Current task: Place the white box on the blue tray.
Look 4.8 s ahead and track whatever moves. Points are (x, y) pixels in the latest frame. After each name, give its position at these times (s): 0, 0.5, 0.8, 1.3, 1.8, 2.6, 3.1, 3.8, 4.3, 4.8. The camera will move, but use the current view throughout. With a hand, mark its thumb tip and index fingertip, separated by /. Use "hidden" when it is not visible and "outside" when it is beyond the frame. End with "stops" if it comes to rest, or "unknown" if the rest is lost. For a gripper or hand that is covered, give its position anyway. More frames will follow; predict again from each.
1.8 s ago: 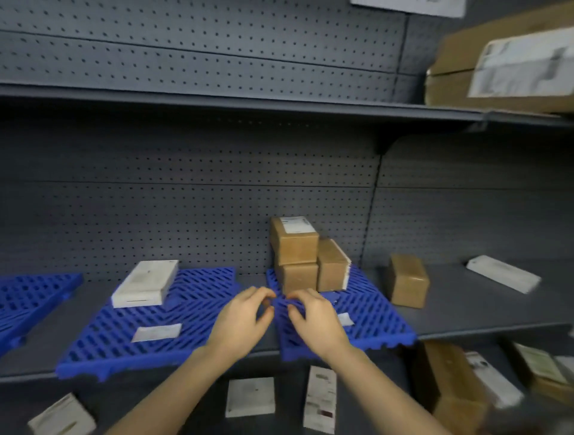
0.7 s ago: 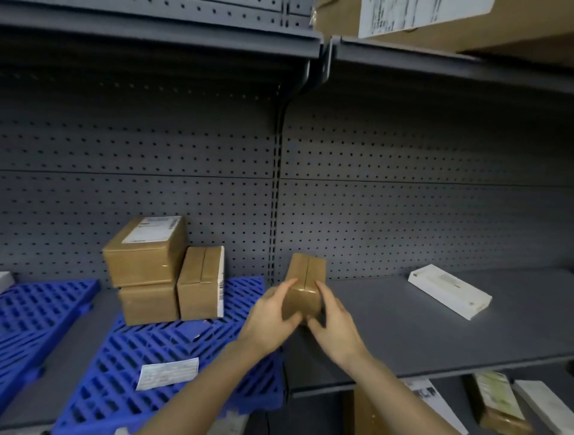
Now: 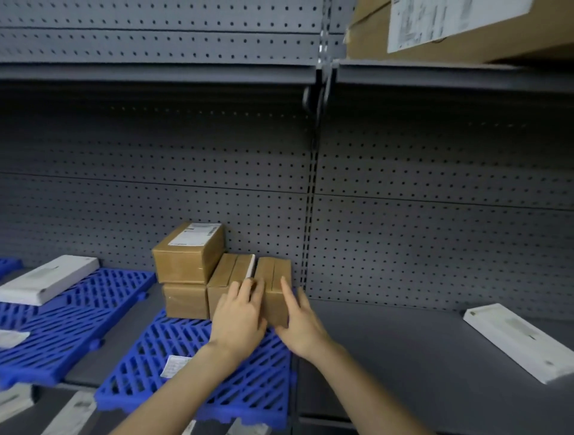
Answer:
flat white box: (521, 341) (521, 341) (521, 341) (504, 333) (293, 301) (3, 304) (37, 283) (41, 273) stops
left hand: (263, 324)/(260, 286) (452, 361)/(441, 339) (566, 392)/(539, 342) (541, 375)/(515, 332) (292, 363)/(291, 320) outside outside outside outside outside
right hand: (273, 321)/(283, 274) (478, 352)/(471, 324) (572, 388)/(568, 345) (550, 374)/(541, 336) (325, 378)/(323, 321) outside (17, 314)/(24, 283) outside/(19, 284) outside outside

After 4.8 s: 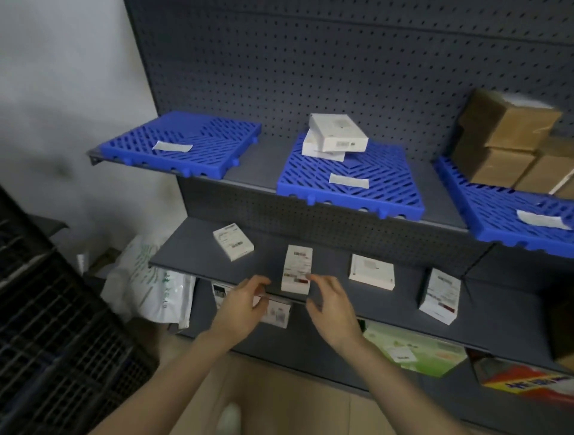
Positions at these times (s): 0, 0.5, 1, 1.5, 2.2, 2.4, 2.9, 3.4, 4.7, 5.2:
white box with barcode label: (233, 241) (233, 241) (232, 241) (228, 252) (225, 219) (260, 184) (344, 129) (343, 111) (345, 119) (345, 119)
left hand: (264, 297)/(268, 281) (225, 273)/(225, 259) (234, 263)/(229, 246) (223, 266)/(222, 252) (204, 262)/(201, 234) (240, 227)/(237, 196) (323, 143)/(326, 124) (321, 138)/(329, 108) (393, 285)/(398, 267) (363, 286)/(359, 269)
right hand: (310, 299)/(306, 274) (243, 272)/(246, 254) (239, 257)/(244, 241) (238, 266)/(235, 249) (250, 256)/(244, 228) (287, 220)/(281, 192) (362, 144)/(360, 128) (345, 136)/(354, 111) (454, 294)/(448, 284) (391, 298)/(399, 282)

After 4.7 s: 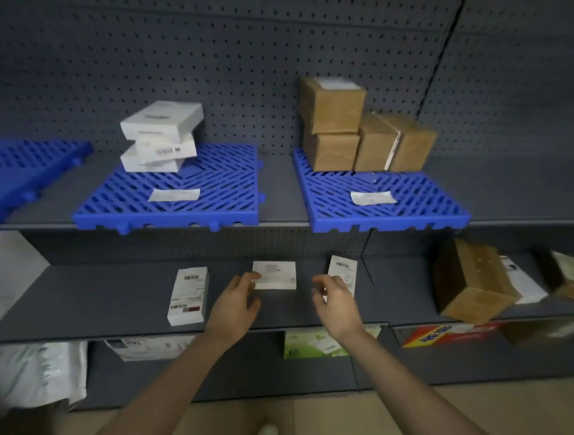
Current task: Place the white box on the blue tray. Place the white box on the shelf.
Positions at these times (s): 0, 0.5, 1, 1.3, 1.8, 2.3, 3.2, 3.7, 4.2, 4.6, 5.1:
wide flat white box: (274, 275) (274, 275) (275, 282) (274, 290) (293, 291) (230, 195) (160, 104) (161, 99) stops
left hand: (256, 298)/(259, 276) (261, 294)/(256, 277) (265, 289)/(261, 271) (255, 306)/(256, 284) (271, 332)/(271, 301) (175, 230)/(163, 185) (120, 115)/(113, 91) (125, 105)/(125, 84) (323, 183)/(337, 160) (562, 240)/outside outside
right hand: (315, 290)/(311, 280) (289, 300)/(295, 280) (289, 292)/(293, 275) (297, 309)/(296, 286) (345, 324)/(341, 293) (282, 220)/(282, 188) (174, 117)/(180, 91) (184, 114)/(195, 93) (390, 197)/(394, 175) outside outside

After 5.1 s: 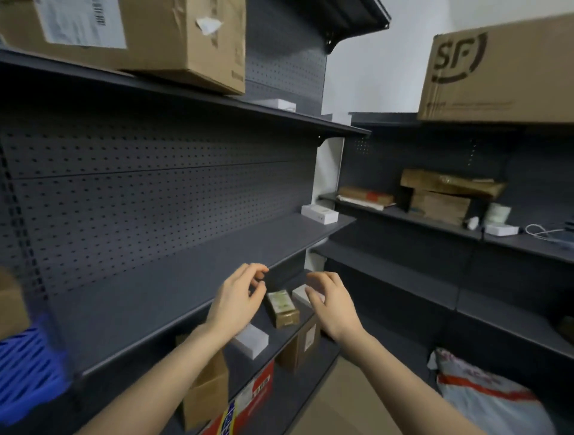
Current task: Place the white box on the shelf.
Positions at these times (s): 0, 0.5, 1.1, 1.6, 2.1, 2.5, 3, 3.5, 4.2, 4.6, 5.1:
white box with printed pictures: (276, 105) (276, 105) (276, 105) (276, 105) (280, 110) (311, 107) (323, 114) (305, 117) (264, 177) (242, 214) (221, 247)
left hand: (261, 282)/(268, 271) (318, 218)/(324, 210) (333, 101)/(333, 93) (297, 99)/(288, 79) (294, 109)/(285, 99) (327, 109)/(324, 93) (343, 136)/(343, 113) (325, 151)/(327, 119) (292, 216)/(287, 181) (268, 245)/(260, 216) (241, 267)/(229, 250)
right hand: (308, 285)/(305, 274) (348, 223)/(345, 215) (352, 120)/(348, 108) (307, 105)/(301, 93) (299, 106)/(290, 98) (331, 111)/(327, 94) (351, 134)/(350, 112) (339, 143)/(339, 117) (305, 207)/(301, 180) (276, 237)/(273, 214) (248, 260)/(240, 245)

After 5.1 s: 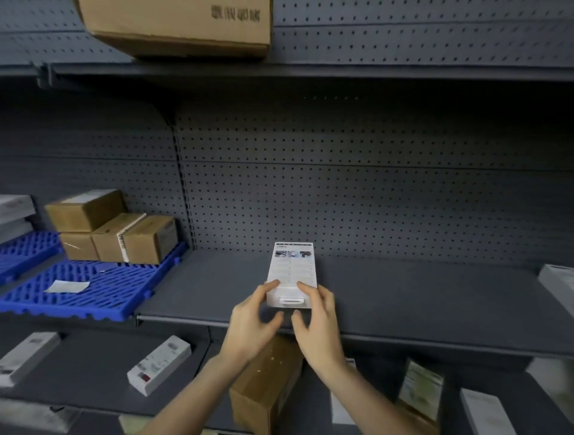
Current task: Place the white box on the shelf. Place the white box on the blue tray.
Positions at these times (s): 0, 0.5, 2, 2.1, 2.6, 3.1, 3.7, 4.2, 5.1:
white box with printed pictures: (292, 274) (301, 282) stops
slim white box with text: (487, 413) (487, 413) (487, 413) (487, 413) (491, 427) (490, 418) outside outside outside
left hand: (282, 315)/(278, 284) (290, 322)/(290, 294) outside outside outside/(493, 431) outside/(490, 424) outside outside outside
right hand: (296, 311)/(297, 285) (307, 317)/(307, 292) outside outside outside outside/(514, 425) outside outside outside

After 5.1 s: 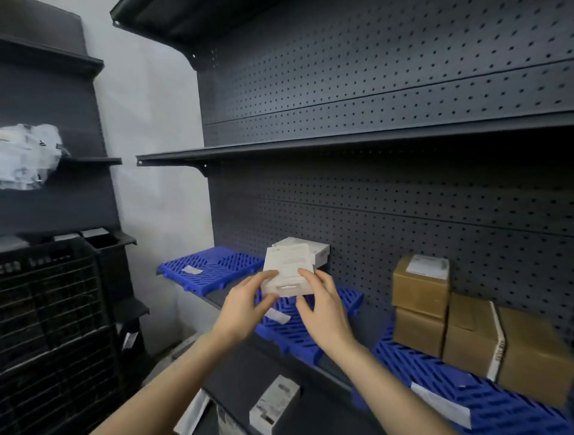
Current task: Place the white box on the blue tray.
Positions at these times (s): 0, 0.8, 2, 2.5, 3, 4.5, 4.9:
white box with printed pictures: outside outside outside outside outside (150, 348) (169, 263)
slim white box with text: (289, 270) (295, 241) hidden hidden hidden (297, 243) (297, 243)
left hand: (276, 294)/(276, 273) (278, 251)/(283, 237) outside outside outside (147, 405)/(131, 364) (162, 284)/(157, 266)
right hand: (298, 295)/(298, 269) (292, 261)/(295, 238) unknown

